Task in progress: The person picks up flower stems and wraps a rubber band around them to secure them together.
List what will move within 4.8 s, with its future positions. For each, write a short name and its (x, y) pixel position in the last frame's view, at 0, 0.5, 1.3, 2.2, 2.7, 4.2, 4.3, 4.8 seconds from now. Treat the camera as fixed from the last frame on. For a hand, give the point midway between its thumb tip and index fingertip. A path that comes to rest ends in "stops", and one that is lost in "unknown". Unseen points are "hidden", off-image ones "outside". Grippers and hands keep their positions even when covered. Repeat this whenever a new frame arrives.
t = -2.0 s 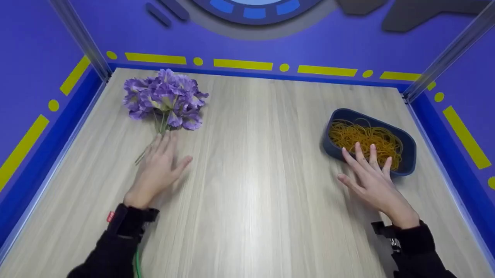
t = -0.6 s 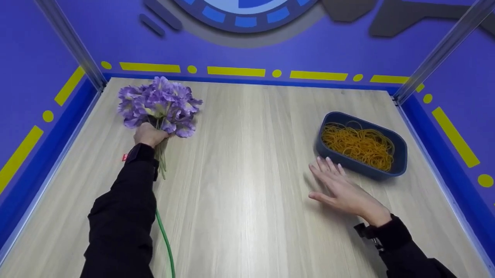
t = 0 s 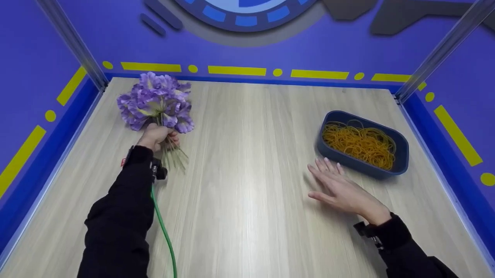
bunch of purple flowers: (157, 110) (148, 104) (141, 109) (198, 128) (203, 128) (162, 126) stops
left hand: (179, 135) (182, 123) (176, 121) (236, 137) (240, 142) (196, 132) stops

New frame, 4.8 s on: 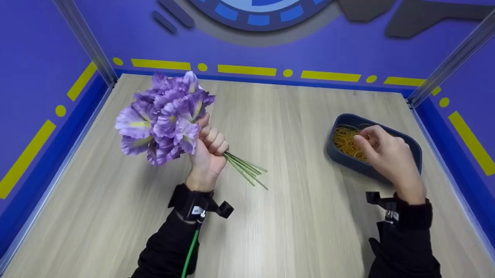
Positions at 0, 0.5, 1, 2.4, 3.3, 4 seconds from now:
yellow rubber band: hidden hidden hidden (373, 132) (338, 142) (301, 165)
right hand: (360, 142) (364, 151) (364, 159) (383, 130) (342, 142) (312, 161)

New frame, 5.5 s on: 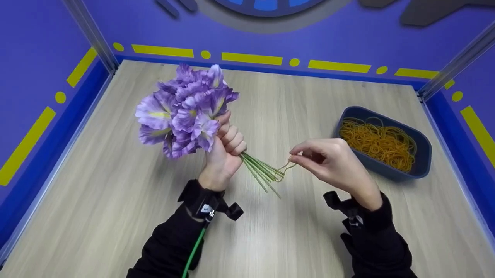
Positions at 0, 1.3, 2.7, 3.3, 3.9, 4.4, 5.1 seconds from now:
bunch of purple flowers: (193, 119) (209, 122) (161, 121) (159, 126) (183, 126) (202, 130) (178, 130)
yellow rubber band: (284, 170) (279, 172) (244, 155) (241, 165) (265, 164) (283, 170) (260, 179)
left hand: (226, 129) (240, 135) (193, 125) (197, 127) (222, 133) (236, 146) (217, 143)
right hand: (294, 161) (280, 162) (243, 178) (242, 195) (274, 169) (296, 143) (243, 198)

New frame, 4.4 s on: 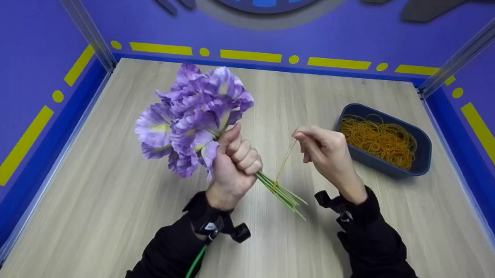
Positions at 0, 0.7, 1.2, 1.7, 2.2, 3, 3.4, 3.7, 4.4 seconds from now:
bunch of purple flowers: (200, 129) (176, 129) (162, 129) (166, 133) (176, 130) (152, 131) (146, 135) (152, 135) (143, 134)
yellow rubber band: (282, 168) (260, 177) (254, 178) (258, 180) (269, 183) (249, 173) (248, 169) (251, 169) (254, 171)
left hand: (235, 144) (215, 142) (208, 139) (217, 149) (226, 155) (201, 142) (200, 142) (206, 142) (199, 143)
right hand: (295, 141) (242, 196) (250, 216) (267, 206) (285, 170) (233, 198) (238, 203) (252, 195) (279, 181)

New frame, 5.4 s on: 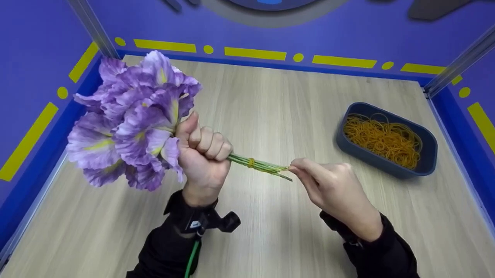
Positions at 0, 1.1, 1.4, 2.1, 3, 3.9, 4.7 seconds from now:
bunch of purple flowers: (146, 128) (151, 125) (153, 125) (179, 123) (191, 126) (196, 131) (204, 126)
yellow rubber band: (254, 164) (252, 165) (254, 167) (264, 182) (272, 188) (279, 181) hidden
left hand: (196, 136) (194, 135) (196, 135) (219, 141) (228, 143) (238, 143) (242, 138)
right hand: (294, 173) (294, 174) (294, 175) (281, 185) (275, 185) stops

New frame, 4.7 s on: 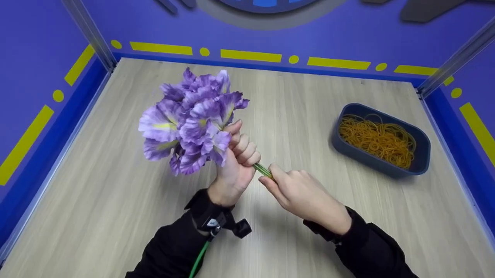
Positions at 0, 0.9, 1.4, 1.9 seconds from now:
bunch of purple flowers: (200, 128) (289, 94) (294, 106) (292, 109)
left hand: (237, 140) (296, 129) (293, 141) (290, 137)
right hand: (272, 185) (286, 161) (293, 163) (293, 164)

